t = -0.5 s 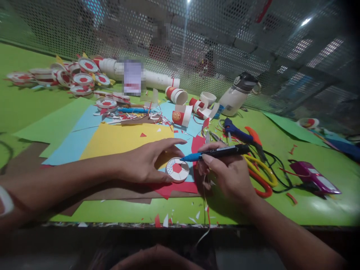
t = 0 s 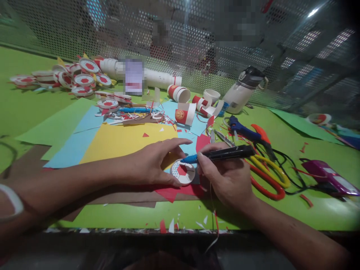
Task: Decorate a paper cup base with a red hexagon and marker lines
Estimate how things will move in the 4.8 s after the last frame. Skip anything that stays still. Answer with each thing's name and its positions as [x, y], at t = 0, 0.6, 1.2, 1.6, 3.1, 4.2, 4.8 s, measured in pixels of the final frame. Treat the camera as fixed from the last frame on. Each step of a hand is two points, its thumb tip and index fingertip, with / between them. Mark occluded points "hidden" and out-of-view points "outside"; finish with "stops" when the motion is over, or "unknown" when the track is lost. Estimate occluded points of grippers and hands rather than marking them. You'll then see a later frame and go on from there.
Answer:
black marker with blue tip: [218, 155] [214, 156] [212, 157] [211, 158] [212, 157] [210, 156] [213, 156]
right hand: [198, 157]/[200, 156] [195, 158]/[196, 157] [193, 160]/[194, 158] [192, 160]/[193, 159] [193, 159]/[195, 159] [189, 159]/[192, 160] [193, 158]/[197, 158]

